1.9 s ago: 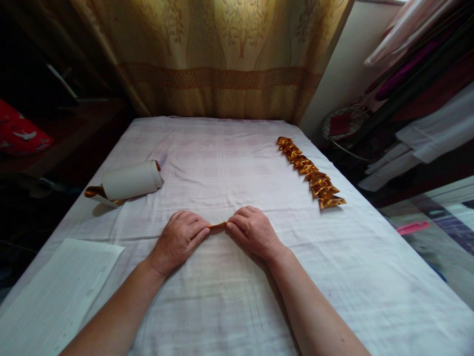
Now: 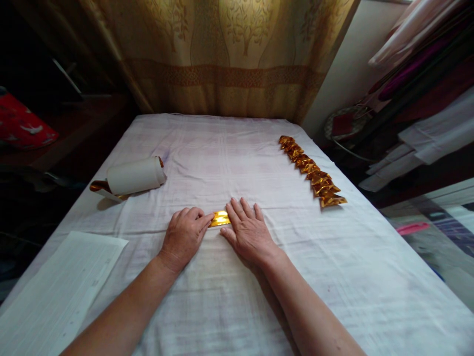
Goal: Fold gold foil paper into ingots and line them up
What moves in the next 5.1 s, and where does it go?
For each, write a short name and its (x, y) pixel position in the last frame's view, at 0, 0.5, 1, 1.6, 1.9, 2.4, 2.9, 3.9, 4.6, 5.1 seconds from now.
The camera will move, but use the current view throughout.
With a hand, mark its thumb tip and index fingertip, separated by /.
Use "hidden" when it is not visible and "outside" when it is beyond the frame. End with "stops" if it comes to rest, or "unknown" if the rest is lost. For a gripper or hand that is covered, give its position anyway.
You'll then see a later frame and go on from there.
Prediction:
gold foil paper ingot: (220, 219) (221, 218) (219, 220) (218, 223) (223, 227) (215, 221) (211, 219) stops
left hand: (210, 222)/(215, 217) (211, 240)/(217, 219) (209, 227)/(209, 224) (207, 225)/(210, 225) (216, 232)/(221, 225) (208, 228)/(212, 226) (208, 226)/(208, 228) (211, 230)/(207, 232) (210, 233)/(207, 232) (213, 234)/(207, 233)
right hand: (221, 228)/(225, 206) (219, 231)/(225, 206) (222, 228)/(224, 207) (233, 222)/(229, 222) (228, 225)/(225, 227) (234, 222)/(224, 219) (220, 234)/(217, 236) (216, 228)/(217, 228) stops

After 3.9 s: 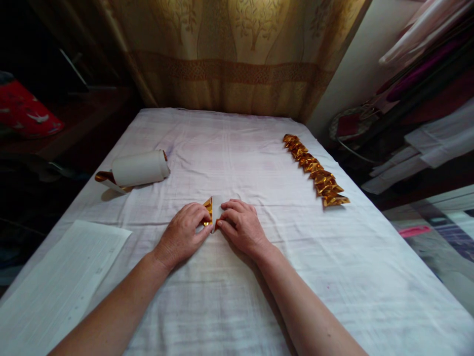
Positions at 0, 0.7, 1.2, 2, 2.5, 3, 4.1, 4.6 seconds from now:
left hand: (213, 224)/(209, 226) (212, 227)/(209, 226) (214, 228)/(209, 227) (210, 228)/(209, 227) (203, 224)/(212, 220) (200, 216)/(204, 216) (216, 228)/(223, 222) (214, 229)/(226, 224)
right hand: (218, 222)/(219, 223) (217, 221)/(219, 223) (215, 223)/(219, 222) (232, 210)/(224, 206) (236, 217)/(225, 205) (233, 217)/(225, 217) (226, 218)/(224, 214) (234, 213)/(227, 215)

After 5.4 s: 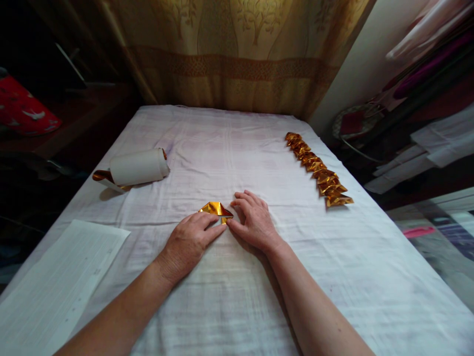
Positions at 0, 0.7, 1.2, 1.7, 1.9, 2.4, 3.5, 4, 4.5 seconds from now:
left hand: (216, 232)/(226, 225) (217, 232)/(226, 225) (215, 230)/(221, 227) (194, 224)/(196, 211) (195, 222)/(196, 223) (201, 222)/(204, 218) (201, 218)/(204, 215) (200, 218)/(201, 218) (199, 216)/(201, 212)
right hand: (230, 219)/(230, 207) (235, 214)/(229, 207) (225, 225)/(219, 215) (224, 222)/(217, 215) (227, 219)/(219, 213) (223, 230)/(216, 220) (216, 227)/(216, 220) (226, 215)/(223, 216) (226, 211)/(224, 209)

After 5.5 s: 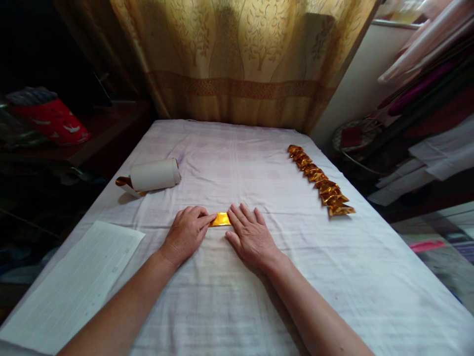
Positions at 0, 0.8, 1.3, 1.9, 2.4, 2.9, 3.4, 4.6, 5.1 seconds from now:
gold foil paper ingot: (221, 220) (223, 219) (221, 218) (224, 226) (223, 227) (224, 227) (221, 226) (243, 224) (241, 223)
left hand: (207, 224)/(217, 217) (216, 239)/(224, 223) (212, 225)/(213, 220) (210, 223)/(211, 223) (213, 225)/(211, 226) (216, 229)/(213, 229) (201, 218)/(200, 221) (233, 221)/(231, 224) (231, 226)/(229, 223)
right hand: (226, 232)/(227, 212) (227, 232)/(227, 212) (230, 228)/(226, 212) (233, 223)/(230, 227) (231, 225)/(231, 217) (233, 222)/(231, 221) (237, 218)/(232, 220) (254, 227)/(253, 230) (253, 225)/(247, 224)

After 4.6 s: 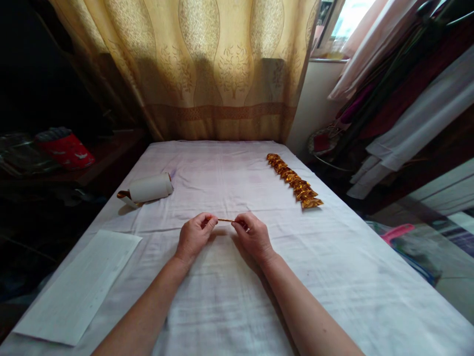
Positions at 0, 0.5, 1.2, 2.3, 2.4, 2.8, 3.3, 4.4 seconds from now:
gold foil paper ingot: (225, 221) (224, 221) (223, 222) (223, 226) (224, 225) (225, 226) (224, 224) (322, 212)
left hand: (216, 218)/(216, 222) (215, 223)/(215, 222) (211, 226)/(214, 222) (211, 225)/(212, 228) (211, 225)/(213, 228) (212, 225)/(215, 228) (213, 224)/(214, 226) (214, 223)/(212, 235)
right hand: (234, 222)/(234, 225) (235, 221)/(230, 222) (235, 223)/(228, 218) (234, 225)/(230, 226) (234, 224)/(230, 226) (234, 224)/(230, 226) (237, 224)/(236, 224) (336, 215)/(335, 214)

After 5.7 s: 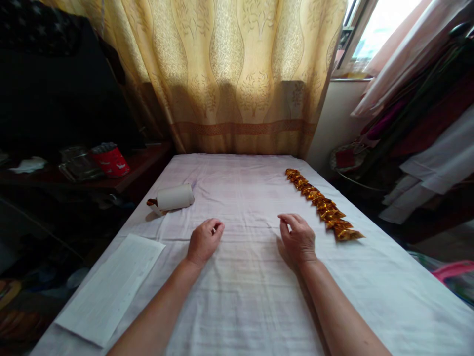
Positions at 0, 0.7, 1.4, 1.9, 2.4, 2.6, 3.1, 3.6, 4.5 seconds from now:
white-backed gold foil sheet: hidden (177, 198) (239, 246) stops
left hand: (219, 224)/(219, 227) (173, 199)/(174, 193) (237, 252)/(234, 240) (237, 262)/(234, 248) (228, 244)/(230, 233) (226, 239)/(228, 233) (228, 239)/(227, 235) (229, 241)/(230, 235) (227, 234)/(226, 232)
right hand: (284, 221)/(278, 218) (270, 224)/(265, 223) (264, 245)/(255, 226) (252, 262)/(249, 265) (253, 242)/(249, 238) (251, 236)/(249, 231) (251, 237)/(248, 232) (250, 239)/(248, 237) (249, 237)/(249, 238)

